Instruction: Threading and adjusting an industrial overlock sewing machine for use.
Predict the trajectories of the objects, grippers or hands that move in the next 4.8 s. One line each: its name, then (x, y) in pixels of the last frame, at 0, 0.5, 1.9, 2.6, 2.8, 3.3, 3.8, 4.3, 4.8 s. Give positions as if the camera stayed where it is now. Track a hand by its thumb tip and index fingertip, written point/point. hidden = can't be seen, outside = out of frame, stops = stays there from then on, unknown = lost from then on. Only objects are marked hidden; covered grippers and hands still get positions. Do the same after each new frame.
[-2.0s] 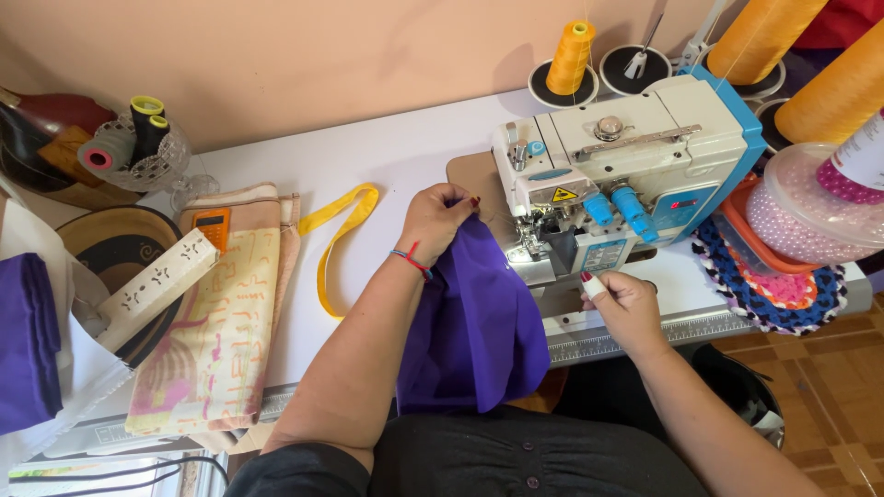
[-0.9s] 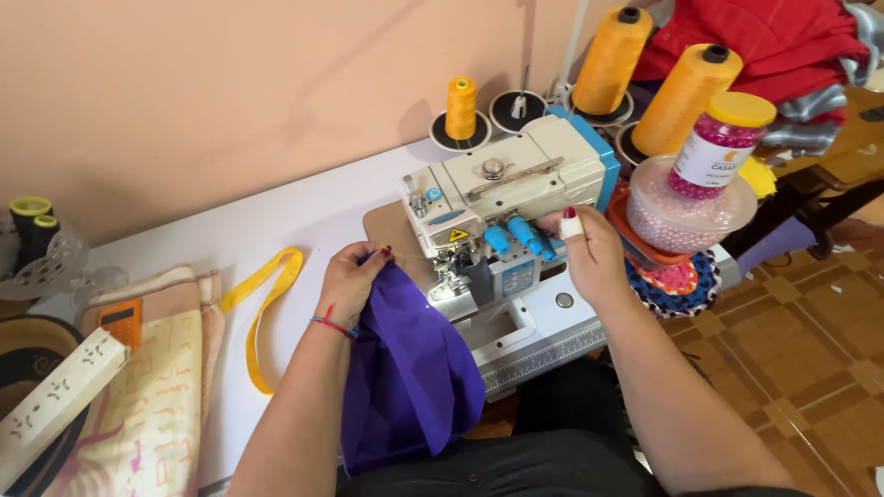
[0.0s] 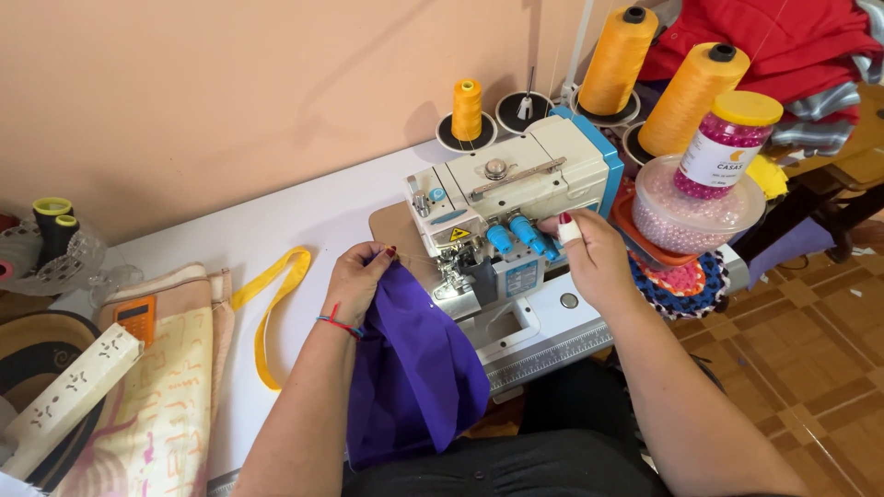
purple fabric piece: (414, 366) (416, 365) (416, 369) (418, 366) (417, 363) (403, 351) (393, 363) (392, 376) (389, 384)
sewing machine front looper cover: (508, 276) (508, 276) (508, 276) (508, 276) (508, 276) (508, 276) (508, 276) (509, 277) (511, 306)
left hand: (399, 254)/(400, 253) (407, 254)/(407, 254) (407, 254)/(408, 254) (402, 254)/(401, 253) (405, 251)/(403, 250) (350, 242)/(351, 243) (339, 263)/(342, 270) (352, 273)/(355, 273) (349, 284)/(354, 285)
right hand: (566, 216)/(543, 227) (573, 208)/(548, 222) (572, 209)/(549, 219) (555, 222)/(541, 224) (554, 218)/(539, 226) (553, 217)/(540, 224) (566, 235)/(553, 231) (501, 289)/(524, 307) (519, 301)/(542, 330)

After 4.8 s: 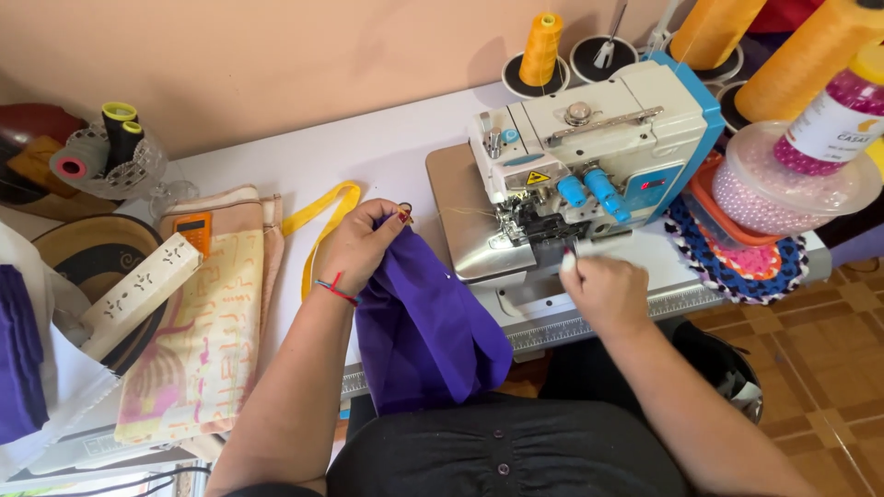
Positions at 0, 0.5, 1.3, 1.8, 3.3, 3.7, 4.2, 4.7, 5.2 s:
purple fabric piece: (431, 324) (432, 330) (360, 304) (357, 302) (317, 281) (317, 281) (348, 299) (336, 334) (338, 325)
yellow fabric strap: (325, 224) (325, 224) (325, 224) (325, 224) (325, 224) (325, 224) (275, 237) (288, 223) (285, 213)
sewing machine front looper cover: (559, 265) (571, 286) (571, 286) (574, 281) (529, 284) (513, 294) (431, 330) stops
metal swing-out cloth plate: (467, 213) (467, 213) (467, 213) (467, 213) (386, 220) (344, 233) (274, 241) stops
yellow thread strand: (460, 211) (458, 214) (456, 217) (440, 210) (414, 213) (414, 213) (407, 217) stops
left hand: (404, 219)/(408, 221) (412, 222)/(413, 223) (409, 231)/(410, 227) (390, 216)/(394, 207) (423, 285)/(427, 238) (428, 288)/(409, 236) (397, 207)/(393, 202) (400, 245)/(401, 243) (400, 234)/(400, 245)
right hand: (572, 261)/(593, 292) (582, 334)/(611, 358) (613, 319)/(637, 352) (569, 307)/(557, 282) (542, 313)/(517, 273) (544, 315)/(522, 284) (454, 290)/(438, 281) (413, 220)/(431, 229) (414, 228)/(420, 228)

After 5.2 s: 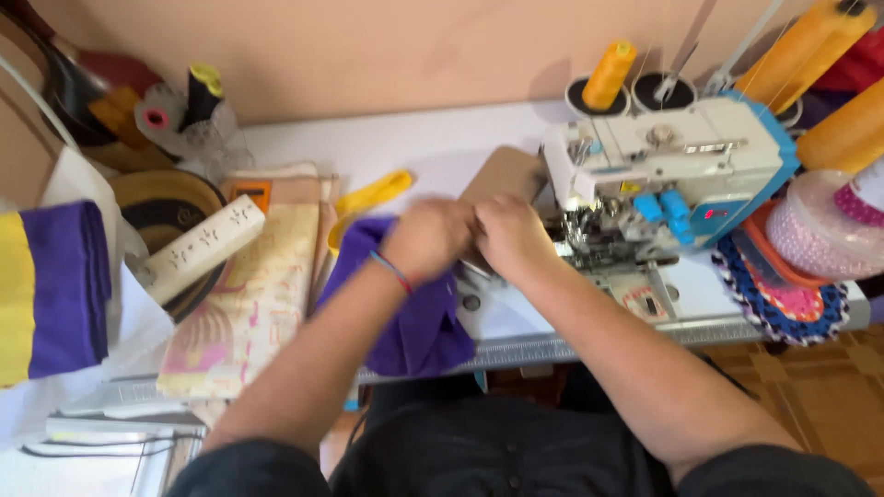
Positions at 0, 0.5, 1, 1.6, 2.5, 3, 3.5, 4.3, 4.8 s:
purple fabric piece: (407, 311) (360, 271) stops
metal presser foot arm: hidden hidden (562, 222) (562, 221) (477, 166) stops
yellow thread strand: (477, 221) hidden hidden hidden hidden (570, 222) stops
left hand: (466, 234)/(465, 244) (496, 210)/(485, 181) (590, 241)/(547, 237) (586, 239)/(549, 238) (490, 206)/(477, 187) (556, 261)/(567, 224) (565, 266)/(572, 220) (572, 277)/(571, 223) (573, 273)/(572, 219)
right hand: (480, 230)/(486, 231) (514, 291)/(482, 276) (572, 155)/(583, 145) (581, 151)/(585, 137) (739, 208)/(697, 276) (646, 233)/(615, 286) (624, 235)/(598, 280) (621, 224)/(601, 276) (614, 217)/(597, 274)

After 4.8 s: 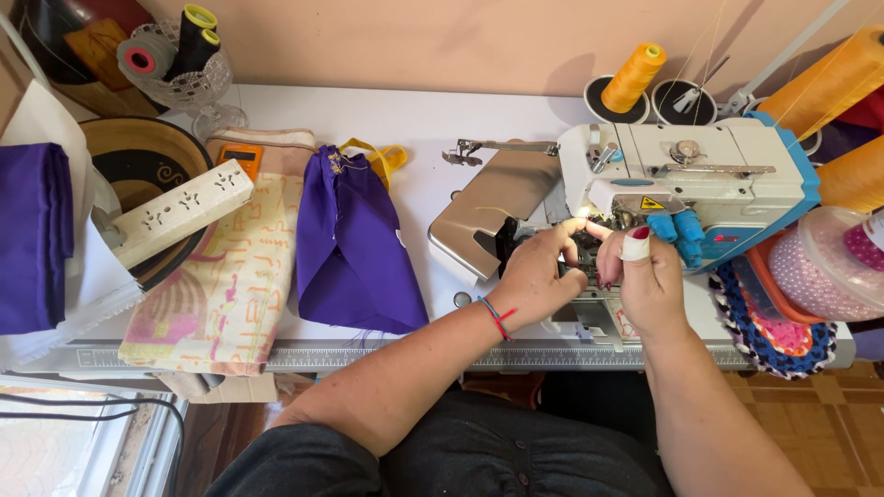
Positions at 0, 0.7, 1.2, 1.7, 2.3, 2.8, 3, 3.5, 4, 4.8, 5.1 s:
yellow thread strand: (586, 225) (586, 242) (584, 242) (580, 233) (579, 241) (590, 232) (590, 232) (585, 226) (585, 232) (584, 337) (590, 334)
left hand: (581, 278)/(587, 221) (585, 246)/(576, 251) (582, 245)/(568, 232) (565, 237)/(570, 231) (567, 250)/(564, 250) (585, 235)/(585, 237) (582, 234)/(580, 234) (574, 240)/(579, 242) (574, 245)/(579, 247) (562, 451)/(564, 455) (537, 424)/(543, 435)
right hand: (639, 227)/(609, 283) (633, 258)/(609, 309) (634, 273)/(617, 317) (611, 276)/(598, 252) (595, 261)/(588, 247) (615, 266)/(611, 252) (617, 268)/(611, 253) (605, 235)/(595, 229) (594, 238)/(594, 236) (585, 449)/(589, 451) (589, 447)/(586, 453)

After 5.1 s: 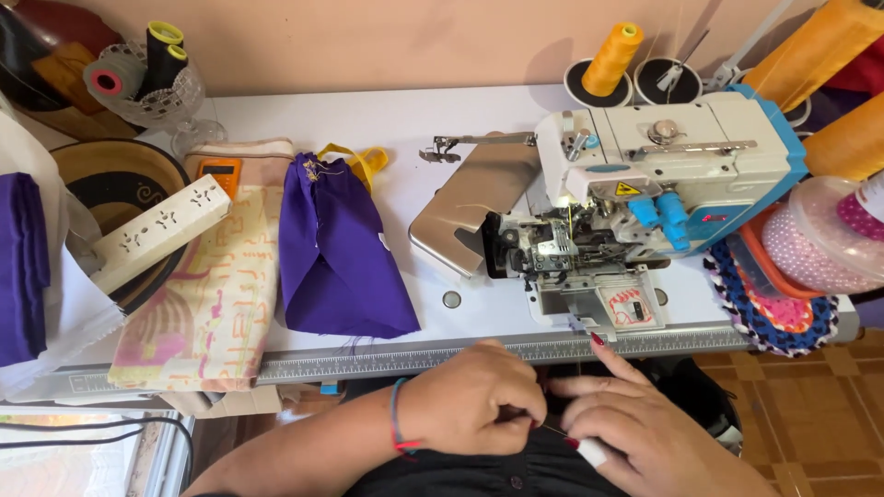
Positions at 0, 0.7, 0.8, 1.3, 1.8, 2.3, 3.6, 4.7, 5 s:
yellow thread strand: (572, 324) (585, 270) (587, 267) (582, 246) (587, 237) (589, 235) (544, 217) (533, 214) (533, 215)
left hand: (522, 420)/(529, 431) (538, 229)/(530, 208) (547, 228)/(535, 210) (538, 226)/(533, 221) (536, 216)/(516, 219) (538, 218)/(532, 220) (527, 217)/(507, 223) (524, 196)/(510, 201) (524, 196)/(508, 205)
right hand: (576, 440)/(574, 446) (590, 382)/(579, 375) (594, 382)/(583, 375) (609, 374)/(602, 368) (647, 365)/(639, 355) (677, 359)/(671, 350) (723, 201)/(694, 205) (703, 210)/(689, 207) (704, 210)/(691, 207)

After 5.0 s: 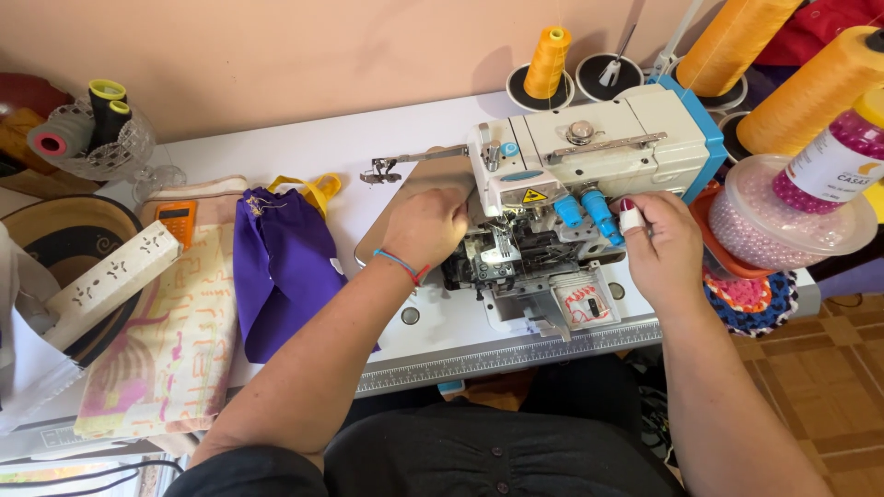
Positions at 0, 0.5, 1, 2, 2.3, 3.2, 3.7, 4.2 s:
yellow thread strand: (477, 228) (476, 234) (473, 231) (476, 231) (477, 229) (447, 215) (365, 207) (341, 190)
left hand: (464, 211)/(452, 221) (460, 235)/(447, 245) (457, 233)/(442, 247) (452, 222)/(443, 232) (457, 225)/(442, 234) (413, 201)/(406, 214) (250, 177)/(238, 200) (205, 142)/(195, 166)

